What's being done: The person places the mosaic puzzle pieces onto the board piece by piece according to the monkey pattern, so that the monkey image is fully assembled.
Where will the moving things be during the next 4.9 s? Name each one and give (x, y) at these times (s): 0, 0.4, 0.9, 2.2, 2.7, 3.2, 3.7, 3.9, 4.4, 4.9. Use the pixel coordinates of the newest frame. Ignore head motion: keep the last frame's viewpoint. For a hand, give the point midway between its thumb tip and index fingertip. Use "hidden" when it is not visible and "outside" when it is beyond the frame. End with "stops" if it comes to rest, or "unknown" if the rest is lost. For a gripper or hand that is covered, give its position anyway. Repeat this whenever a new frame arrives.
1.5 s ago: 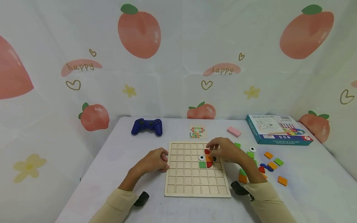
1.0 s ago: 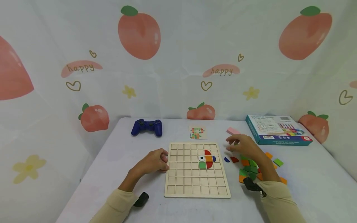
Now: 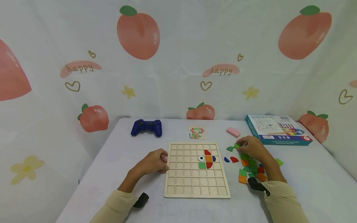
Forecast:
light green square tile: (237, 146) (235, 145) (222, 145) (202, 152) stops
right hand: (236, 148) (235, 147) (221, 147) (200, 153) (200, 153) (202, 152) (216, 150) (224, 151) (242, 155) (249, 157)

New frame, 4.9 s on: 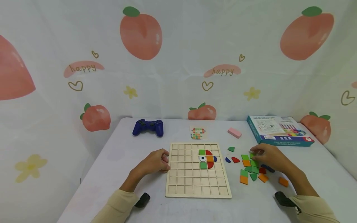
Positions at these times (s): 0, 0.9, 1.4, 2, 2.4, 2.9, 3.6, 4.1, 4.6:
light green square tile: (253, 156) (253, 155) (240, 152) (218, 149) (206, 150) (197, 151) stops
right hand: (251, 157) (252, 158) (239, 155) (216, 151) (204, 152) (195, 152) (193, 153) (193, 154) (201, 151)

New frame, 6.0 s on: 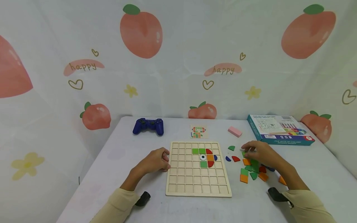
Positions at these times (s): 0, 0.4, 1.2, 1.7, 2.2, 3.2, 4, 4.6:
light green square tile: (245, 155) (246, 153) (241, 151) (227, 148) (213, 147) (192, 149) (188, 151) (189, 151)
right hand: (242, 154) (244, 155) (239, 154) (224, 150) (211, 149) (189, 151) (185, 152) (189, 150)

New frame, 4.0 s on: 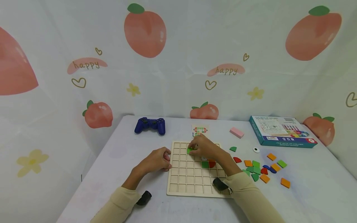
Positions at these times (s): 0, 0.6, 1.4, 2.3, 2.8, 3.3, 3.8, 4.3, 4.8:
red quarter-circle tile: (238, 160) (238, 160) (238, 160) (238, 160) (238, 159) (235, 156) (223, 154) (208, 152) (195, 152)
right hand: (187, 152) (191, 150) (219, 152) (234, 161) (235, 162) (234, 160) (221, 156) (206, 153) (194, 154)

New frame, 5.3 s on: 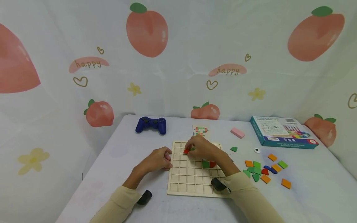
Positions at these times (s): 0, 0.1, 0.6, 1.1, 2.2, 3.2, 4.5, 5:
right hand: (185, 153) (184, 153) (181, 152) (182, 153) (210, 148) (245, 148) (274, 158) (272, 158)

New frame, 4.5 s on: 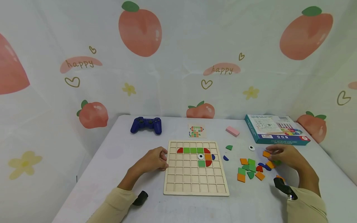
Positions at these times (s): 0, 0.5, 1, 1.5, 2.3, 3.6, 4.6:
orange square tile: (267, 154) (266, 153) (255, 149) (235, 147) (214, 150) (181, 154) (180, 156)
right hand: (268, 155) (266, 155) (254, 151) (234, 150) (212, 152) (178, 157) (178, 158)

